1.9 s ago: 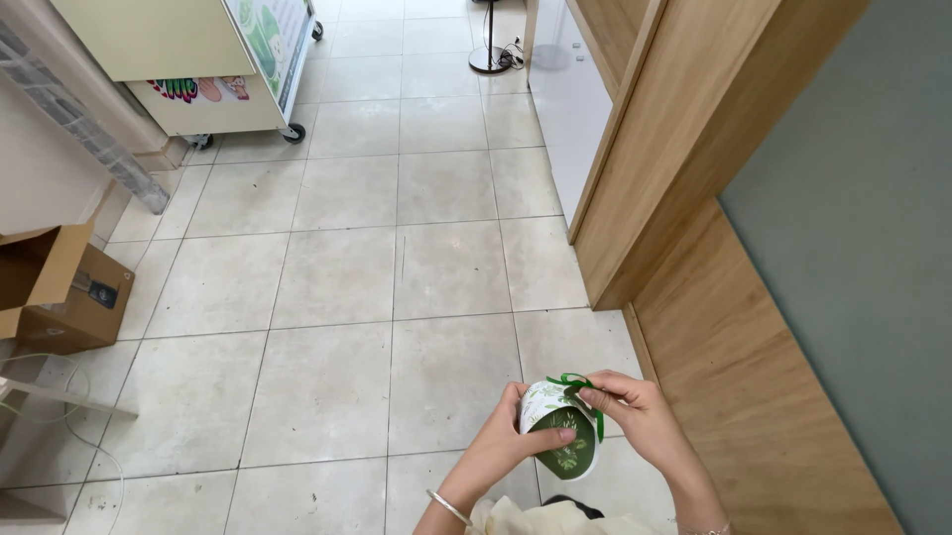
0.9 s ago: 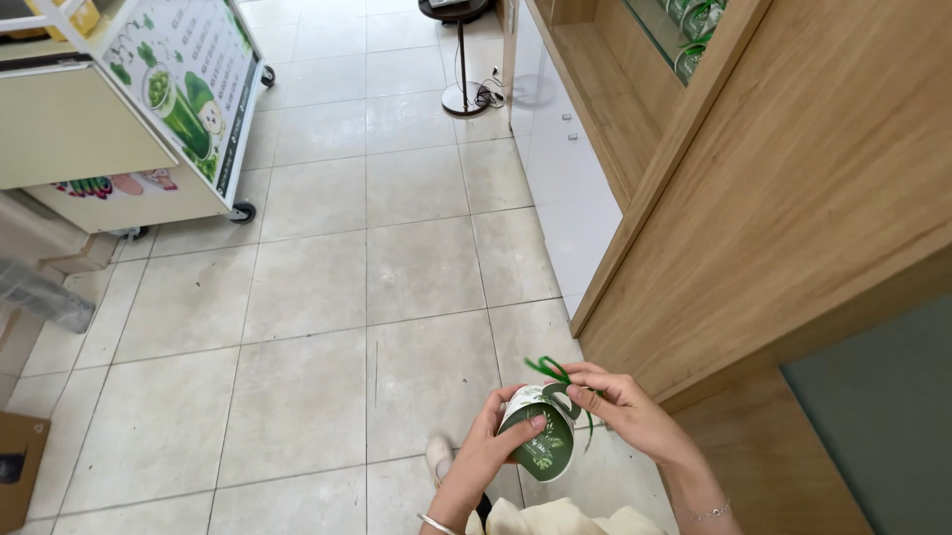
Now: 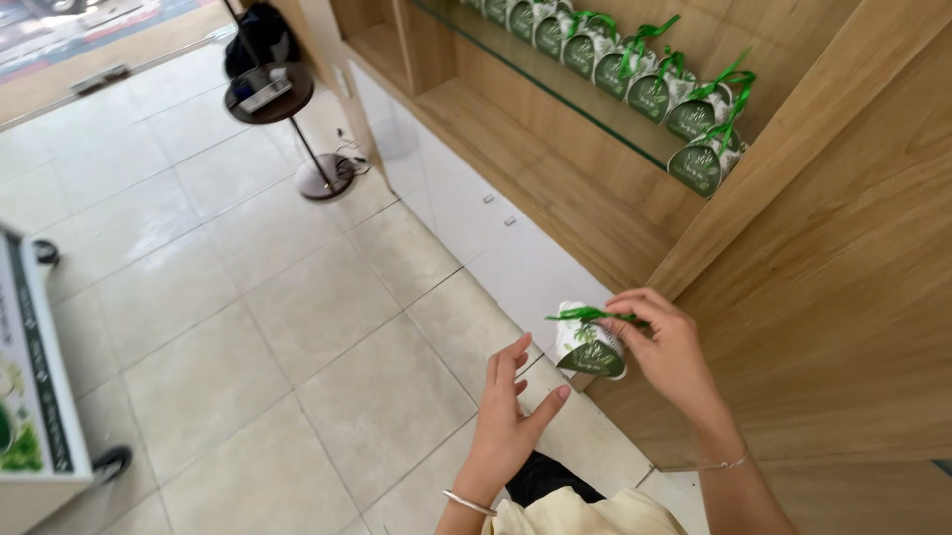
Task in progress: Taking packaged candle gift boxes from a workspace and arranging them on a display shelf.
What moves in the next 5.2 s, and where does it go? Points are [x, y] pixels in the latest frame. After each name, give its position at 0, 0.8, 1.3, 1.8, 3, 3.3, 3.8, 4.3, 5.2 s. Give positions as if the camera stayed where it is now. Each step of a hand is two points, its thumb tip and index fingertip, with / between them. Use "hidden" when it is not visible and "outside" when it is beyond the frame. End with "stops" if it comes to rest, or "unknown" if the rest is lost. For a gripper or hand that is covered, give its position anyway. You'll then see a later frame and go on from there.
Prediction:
green and white gift box with ribbon: [591, 343] [653, 116] [668, 109] [672, 114] hidden hidden hidden hidden hidden
left hand: [567, 392]/[528, 335] [633, 160]/[631, 117] [632, 162]/[649, 111] [625, 165]/[652, 118] outside outside outside outside unknown
right hand: [609, 322]/[603, 314] [666, 95]/[671, 84] [662, 100]/[673, 77] [660, 178]/[687, 151] outside outside outside unknown

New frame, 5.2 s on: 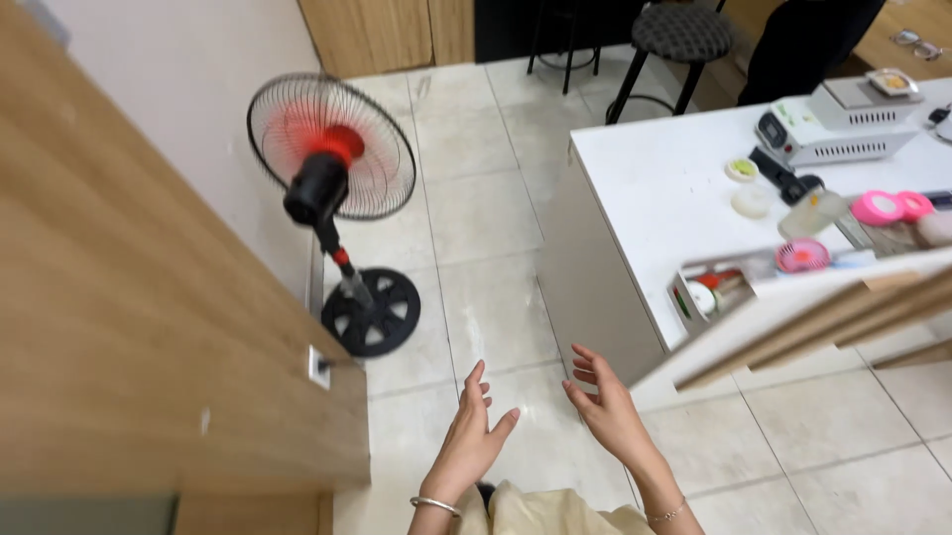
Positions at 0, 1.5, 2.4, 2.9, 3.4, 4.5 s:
left hand: [515, 409]/[476, 360] [529, 23]/[523, 27] outside unknown
right hand: [564, 381]/[572, 345] [560, 34]/[572, 25] outside outside outside outside

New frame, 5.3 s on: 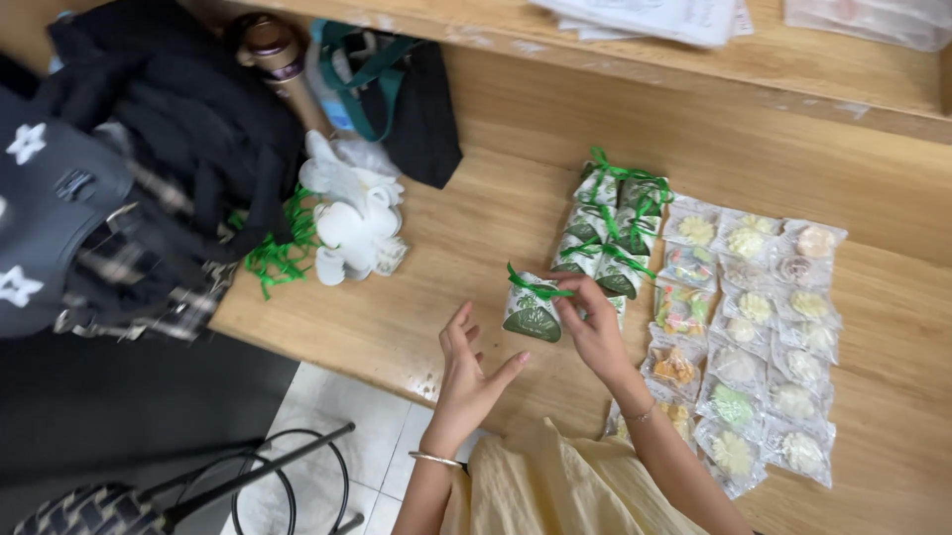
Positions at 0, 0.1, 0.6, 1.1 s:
green and white gift box with ribbon: [534, 308] [518, 311] [392, 500] outside
left hand: [525, 358]/[466, 302] [514, 364]/[444, 305] outside/[329, 501] outside
right hand: [555, 300]/[556, 291] [545, 301]/[544, 290] [397, 466]/[385, 464] outside

